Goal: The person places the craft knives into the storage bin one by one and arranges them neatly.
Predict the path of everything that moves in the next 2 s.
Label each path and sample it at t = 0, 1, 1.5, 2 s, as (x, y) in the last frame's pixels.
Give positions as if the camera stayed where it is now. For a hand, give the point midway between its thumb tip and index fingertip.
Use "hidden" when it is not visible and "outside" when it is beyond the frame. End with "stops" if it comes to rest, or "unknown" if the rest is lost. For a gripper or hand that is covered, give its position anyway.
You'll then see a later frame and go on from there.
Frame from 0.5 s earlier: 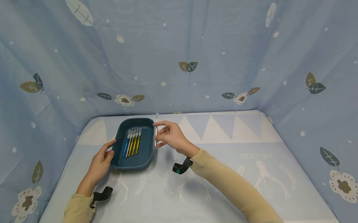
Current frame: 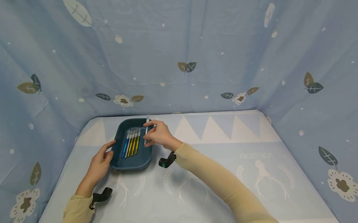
silver craft knife: (147, 131) (140, 136) hidden hidden
right hand: (141, 132) (139, 140) (137, 143) (136, 143)

